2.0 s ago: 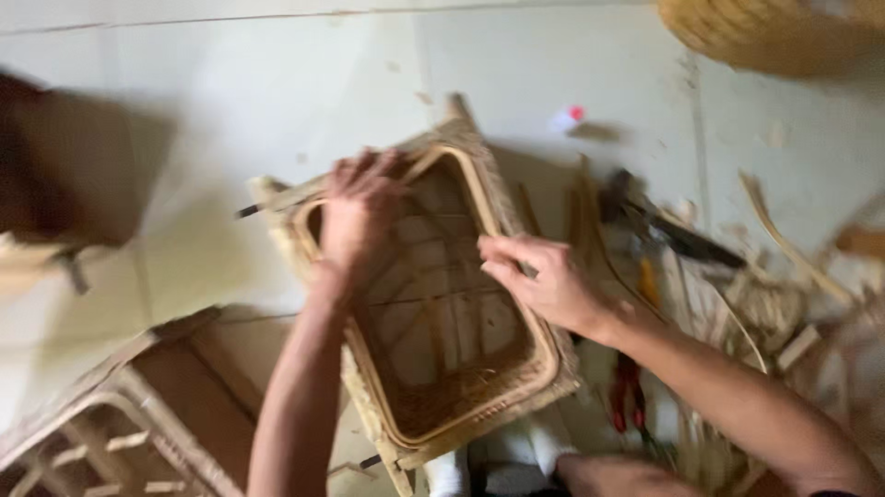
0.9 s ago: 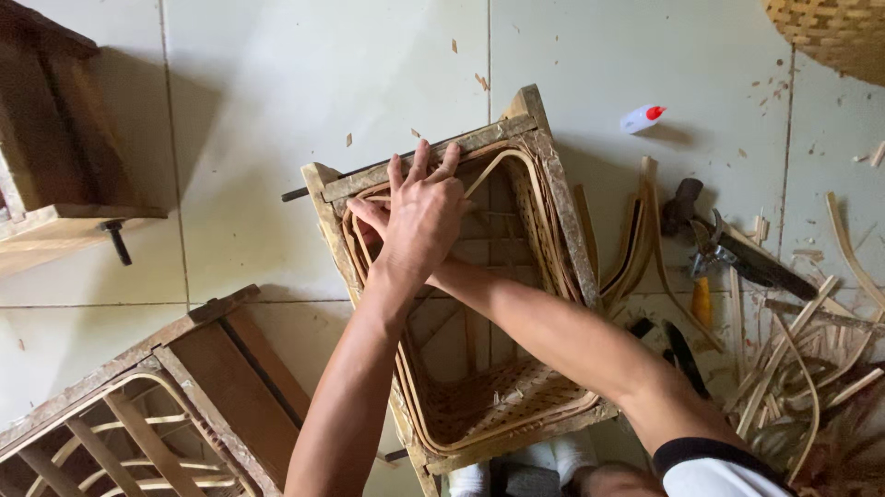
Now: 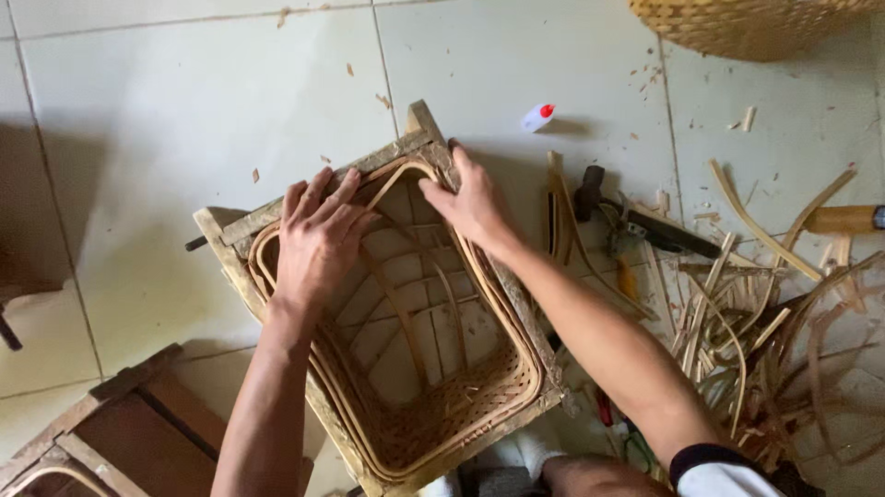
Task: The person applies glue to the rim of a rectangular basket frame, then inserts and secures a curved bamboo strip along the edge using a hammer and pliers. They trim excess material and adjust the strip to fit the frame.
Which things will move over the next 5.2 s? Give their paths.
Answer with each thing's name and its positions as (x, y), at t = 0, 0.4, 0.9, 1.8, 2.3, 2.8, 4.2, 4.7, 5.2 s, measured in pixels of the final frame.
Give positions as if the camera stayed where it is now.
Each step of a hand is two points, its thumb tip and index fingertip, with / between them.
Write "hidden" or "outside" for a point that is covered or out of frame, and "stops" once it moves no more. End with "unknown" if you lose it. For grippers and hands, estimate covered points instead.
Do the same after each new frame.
woven basket in wooden frame: (391, 311) (381, 304) (379, 307) (366, 316) (368, 314) (379, 302) (375, 308) (370, 305) (384, 296)
ball-peen hammer: (650, 226) (650, 226) (650, 226) (650, 226) (653, 228) (638, 406) (638, 352) (633, 349) (522, 445)
yellow and black pruning shears: (622, 248) (622, 248) (622, 248) (630, 244) (647, 317) stops
left hand: (366, 212)/(359, 211) (367, 210)/(359, 210) (357, 203)/(352, 200) (328, 213)/(323, 205) (328, 213)/(329, 197) (354, 202)/(347, 198) stops
right hand: (418, 176)/(448, 133) (474, 307)/(501, 235) (520, 432)/(494, 399) (600, 255)/(628, 222) (603, 220)/(608, 195) (599, 391)/(594, 384) (566, 369)/(587, 361) (560, 366)/(586, 366) (464, 436)/(450, 422)

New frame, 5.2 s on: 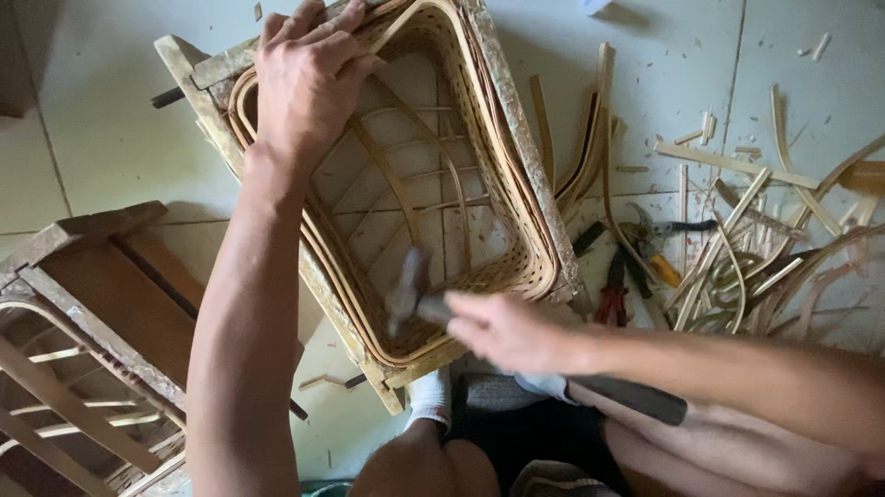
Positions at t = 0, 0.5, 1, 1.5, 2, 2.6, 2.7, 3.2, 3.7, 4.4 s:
woven basket in wooden frame: (391, 179) (387, 181) (375, 184) (375, 181) (381, 181) (376, 188) (386, 191) (407, 195) (400, 196) (424, 205)
ball-peen hammer: (519, 345) (541, 313) (614, 248) (558, 286) (566, 351) (649, 344) (673, 293) (668, 165) (665, 182) (665, 182)
left hand: (364, 60)/(357, 58) (368, 53)/(361, 55) (355, 52)/(352, 63) (360, 54)/(350, 58) (355, 57)/(351, 54) (346, 41)/(342, 54) (348, 49)/(354, 55) (371, 64)/(363, 54) (372, 54)/(361, 41) (367, 68)/(365, 58)
right hand: (460, 331)/(446, 319) (493, 325)/(486, 307) (553, 250)/(573, 275) (507, 289)/(526, 306) (536, 374)/(518, 335) (623, 320)/(622, 306) (649, 270)/(648, 261) (650, 130)/(657, 118) (482, 181)/(523, 122) (499, 172)/(534, 102)

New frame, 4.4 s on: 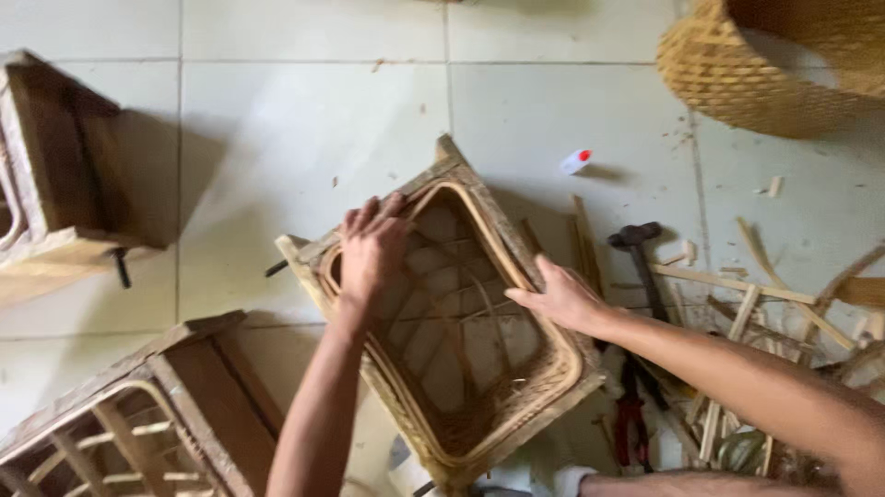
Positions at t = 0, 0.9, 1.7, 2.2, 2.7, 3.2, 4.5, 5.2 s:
woven basket in wooden frame: (445, 318) (438, 319) (434, 325) (432, 319) (425, 318) (408, 319) (418, 312) (422, 315)
curved bamboo strip: hidden hidden hidden hidden hidden (585, 276) (502, 276) (497, 272)
left hand: (404, 219)/(403, 213) (397, 233)/(393, 231) (391, 228)/(381, 210) (385, 221)/(381, 210) (380, 224)/(382, 212) (367, 220)/(370, 208) (375, 223)/(377, 213) (382, 219)/(380, 209)
right hand: (508, 291)/(534, 236) (352, 359)/(345, 348) (491, 260)/(464, 252) (486, 268)/(461, 265) (426, 270)/(413, 264) (605, 227)/(604, 230) (459, 212)/(453, 186) (447, 218)/(441, 193)

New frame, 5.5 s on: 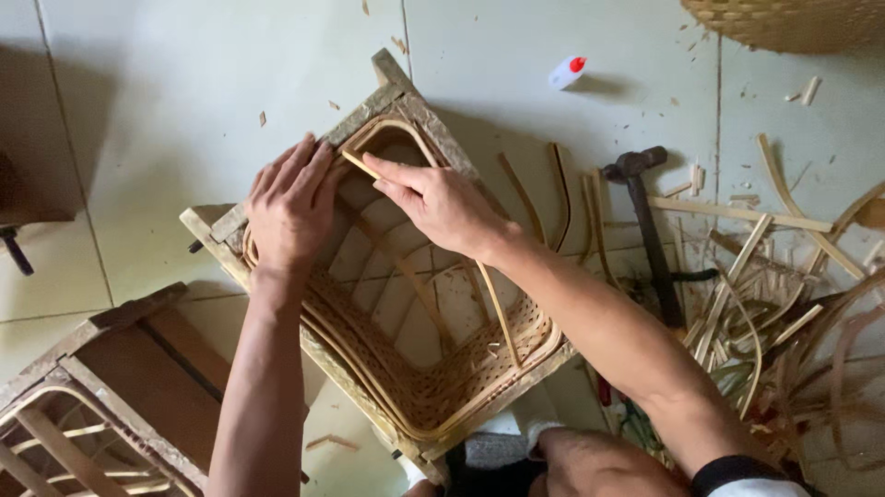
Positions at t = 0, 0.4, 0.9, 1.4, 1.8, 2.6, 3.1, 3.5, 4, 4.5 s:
woven basket in wooden frame: (394, 279) (395, 275) (394, 278) (384, 278) (349, 284) (416, 301) (421, 305) (423, 306) (430, 295) (431, 294)
ball-peen hammer: (651, 237) (651, 237) (651, 237) (651, 237) (633, 240) (686, 254) (352, 423) (359, 408) (391, 352) (379, 292)
curved bamboo strip: (463, 242) (464, 246) (464, 248) (423, 246) stops
left hand: (334, 163)/(325, 146) (322, 172)/(346, 143) (324, 165)/(336, 136) (281, 207)/(246, 197) (232, 279)/(208, 279) (287, 315)/(253, 334) (290, 325)/(255, 332) (291, 324)/(256, 333) (294, 301)/(218, 283) (304, 304)/(252, 286)
right hand: (384, 189)/(367, 160) (373, 195)/(357, 164) (376, 188)/(352, 154) (571, 355)/(573, 319) (585, 265)/(589, 226) (672, 233)/(640, 246) (356, 342)/(325, 371) (349, 334)/(321, 365) (345, 351)/(342, 327) (327, 294)/(338, 292)

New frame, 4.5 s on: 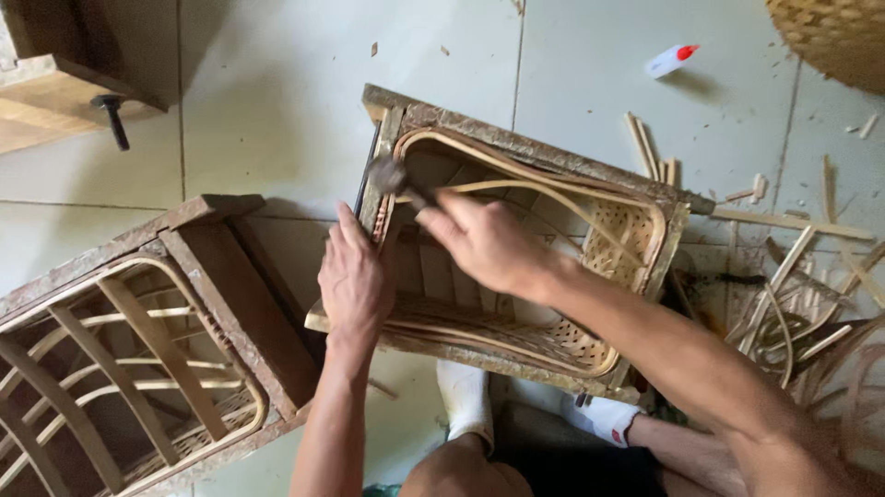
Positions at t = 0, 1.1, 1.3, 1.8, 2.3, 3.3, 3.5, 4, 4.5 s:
woven basket in wooden frame: (509, 248) (508, 255) (512, 254) (512, 240) (461, 261) (435, 244) (433, 235) (454, 224) (509, 254)
ball-peen hammer: (470, 232) (478, 241) (469, 263) (454, 372) (654, 378) (723, 401) (727, 395) (811, 398) (795, 387)
red-handled pliers: (659, 356) (659, 356) (659, 356) (659, 356) (659, 356) (659, 356) (659, 356) (659, 356) (682, 388)
left hand: (384, 238)/(339, 210) (370, 268)/(335, 243) (370, 256)/(349, 254) (386, 222)/(357, 196) (338, 236)/(325, 248) (439, 362)/(449, 319) (437, 344)/(452, 311) (466, 356)/(467, 314) (534, 280)/(545, 246)
right hand: (433, 218)/(435, 223) (435, 240)/(421, 208) (411, 260)/(404, 228) (408, 372)/(394, 331) (566, 362)/(558, 322) (646, 371)/(661, 355) (652, 369)/(670, 357) (704, 363)/(733, 353) (663, 379)/(663, 366)

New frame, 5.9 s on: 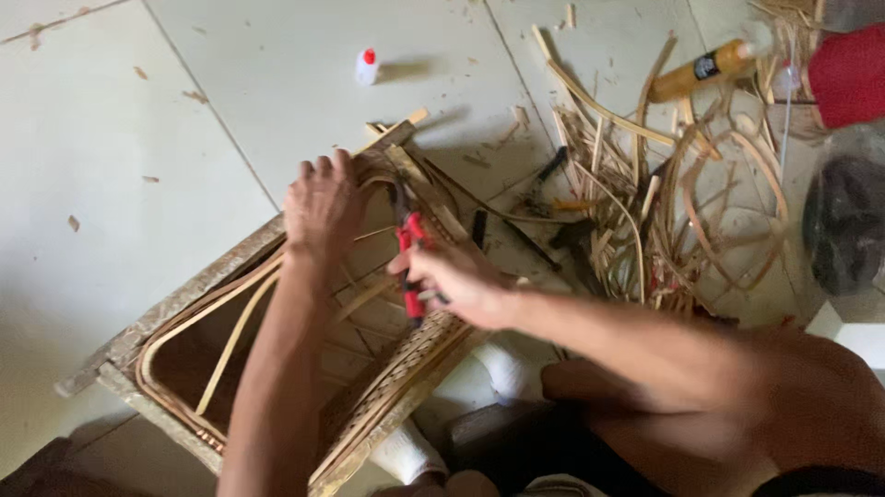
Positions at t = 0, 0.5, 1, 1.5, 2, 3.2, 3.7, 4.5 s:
woven basket in wooden frame: (297, 331) (303, 320) (299, 323) (306, 329) (297, 324) (300, 332) (333, 301) (349, 282)
red-handled pliers: (411, 251) (439, 313) (444, 307) (400, 258) (390, 258) (479, 356) (607, 220) (289, 373)
curved bamboo strip: (270, 280) (282, 269) (282, 271) (279, 272) (275, 277) (282, 260) stops
left hand: (367, 189)/(334, 154) (413, 232)/(409, 227) (420, 216)/(409, 215) (359, 255)/(360, 244) (350, 305)/(341, 300) (459, 263)/(452, 260) (403, 384)/(393, 345) (269, 430)/(241, 413)
right hand: (408, 270)/(397, 277) (439, 335)/(413, 326) (449, 322)/(426, 324) (399, 273)/(368, 267) (389, 264)/(379, 253) (485, 373)/(456, 371) (629, 263)/(593, 230) (335, 370)/(346, 349)

